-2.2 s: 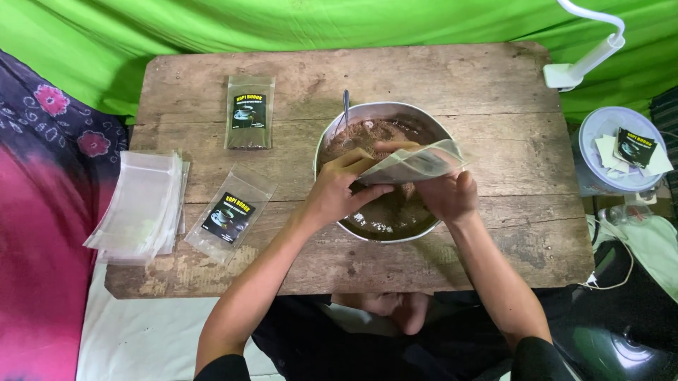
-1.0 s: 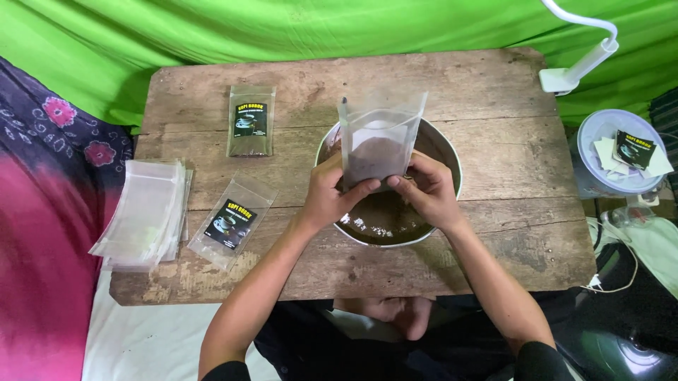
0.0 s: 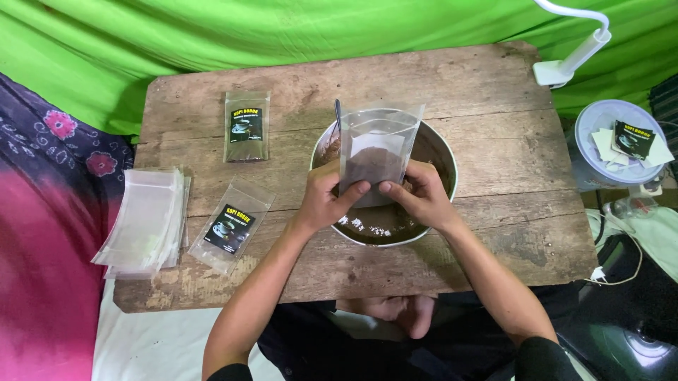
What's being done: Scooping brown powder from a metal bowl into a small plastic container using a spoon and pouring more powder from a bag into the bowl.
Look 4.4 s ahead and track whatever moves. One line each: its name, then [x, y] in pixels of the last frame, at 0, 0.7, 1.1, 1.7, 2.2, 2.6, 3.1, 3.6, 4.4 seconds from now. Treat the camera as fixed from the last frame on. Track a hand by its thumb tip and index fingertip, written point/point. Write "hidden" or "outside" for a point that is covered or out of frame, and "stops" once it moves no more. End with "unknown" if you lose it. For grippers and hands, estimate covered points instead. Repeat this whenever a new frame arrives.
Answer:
clear plastic pouch with black label: [377, 153] [382, 158] [384, 161] [386, 155] [374, 142] [365, 148] stops
left hand: [376, 183]/[362, 189] [375, 183]/[356, 195] [372, 183]/[354, 199] [383, 189]/[368, 193] [379, 194]/[356, 198] [380, 187]/[357, 196] [379, 188]/[365, 193] [378, 187]/[355, 198] [382, 188]/[358, 199]
right hand: [379, 186]/[385, 188] [386, 188]/[389, 192] [388, 188]/[392, 196] [393, 179]/[394, 184] [386, 187]/[387, 189] [380, 189]/[379, 186] [378, 194]/[376, 183] stops

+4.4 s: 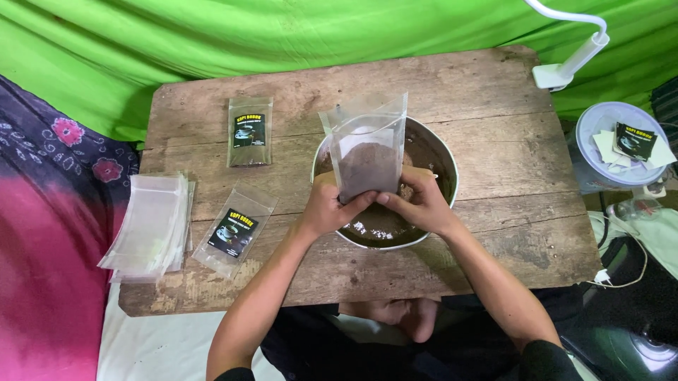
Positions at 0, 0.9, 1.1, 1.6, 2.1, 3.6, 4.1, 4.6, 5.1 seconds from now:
clear plastic pouch with black label: [368, 150] [369, 160] [364, 164] [360, 162] [356, 163] [366, 166] stops
left hand: [382, 191]/[358, 203] [372, 195]/[351, 207] [378, 195]/[350, 205] [381, 193]/[362, 204] [379, 188]/[354, 203] [375, 193]/[349, 205] [370, 185]/[347, 202] [357, 184]/[349, 202] [352, 187]/[345, 206]

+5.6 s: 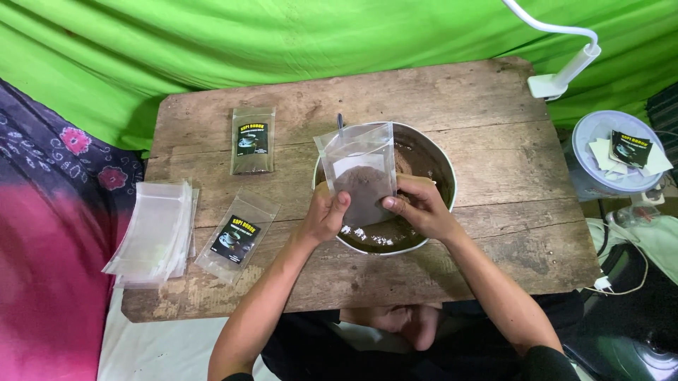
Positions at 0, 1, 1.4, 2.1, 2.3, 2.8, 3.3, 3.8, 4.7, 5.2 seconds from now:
clear plastic pouch with black label: [359, 175] [340, 197] [276, 166] [315, 183] [318, 184] stops
small light-colored spoon: [426, 186] [426, 186] [426, 186] [399, 181] [396, 176] [383, 170] [395, 165] [392, 172] [404, 166] [398, 164]
left hand: [343, 196]/[349, 212] [329, 208]/[362, 147] [302, 190]/[278, 125] [330, 203]/[316, 150] [335, 208]/[318, 151] [333, 211]/[315, 151] [333, 212]/[316, 152] [335, 213]/[318, 152] [336, 213]/[318, 157] [336, 213]/[320, 159]
right hand: [384, 203]/[386, 207] [373, 202]/[374, 199] [426, 171]/[436, 163] [394, 190]/[387, 181] [396, 184]/[390, 176] [398, 166]/[391, 165] [415, 157]/[405, 158] [406, 167]/[398, 164] [428, 152]/[421, 152] [432, 150]/[422, 147]

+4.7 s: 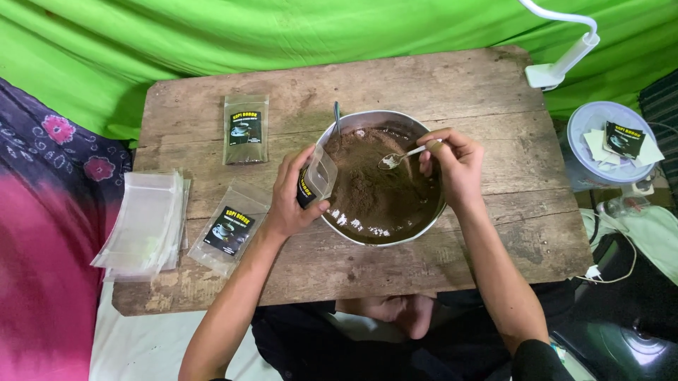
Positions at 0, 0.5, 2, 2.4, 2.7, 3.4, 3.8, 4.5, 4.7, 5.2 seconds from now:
small light-colored spoon: [408, 155] [402, 152] [390, 151] [386, 157] [390, 155] [398, 151] [398, 153] [400, 152] [400, 151] [394, 153]
right hand: [430, 141]/[422, 141] [433, 139]/[423, 136] [409, 140]/[399, 141] [394, 150]/[387, 146] [408, 144]/[398, 146] [413, 141]/[403, 141] [415, 141]/[405, 141] [417, 138]/[408, 138] stops

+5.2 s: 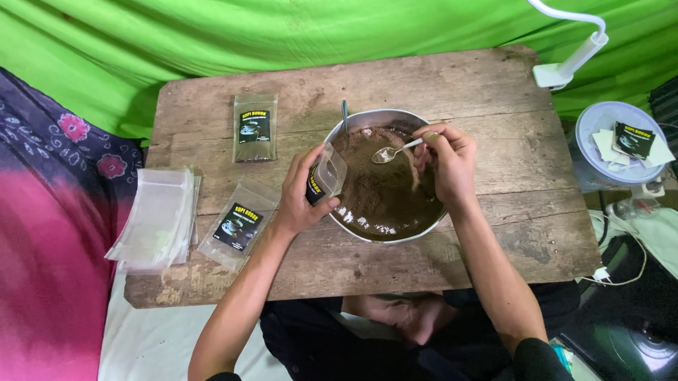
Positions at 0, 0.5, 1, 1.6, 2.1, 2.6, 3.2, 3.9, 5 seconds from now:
small light-colored spoon: [400, 149] [345, 165] [392, 158] [398, 159] [392, 159] [390, 160] [390, 160] [399, 152] [405, 149]
right hand: [428, 135]/[417, 135] [366, 170]/[358, 167] [411, 144]/[401, 146] [417, 147]/[405, 150] [404, 150]/[397, 152] [396, 154]/[388, 154] [399, 152]/[391, 152] [420, 144]/[408, 143] [429, 140]/[417, 140]

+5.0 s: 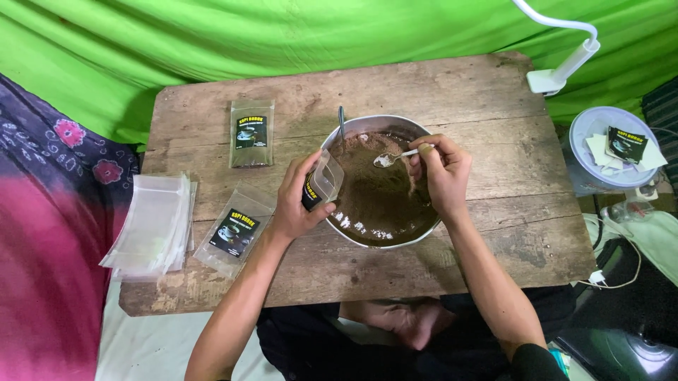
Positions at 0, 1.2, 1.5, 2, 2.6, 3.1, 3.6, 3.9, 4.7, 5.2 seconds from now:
small light-colored spoon: [400, 156] [396, 157] [389, 158] [345, 169] [389, 148] [400, 157] [419, 166] [412, 165] [411, 160] [405, 159]
right hand: [424, 146]/[412, 146] [422, 144]/[411, 144] [421, 143]/[408, 142] [367, 164]/[356, 165] [412, 146]/[403, 141] [421, 151]/[411, 148] [434, 152]/[422, 154] [424, 154]/[413, 155] [430, 150]/[420, 151] [432, 147]/[422, 146]

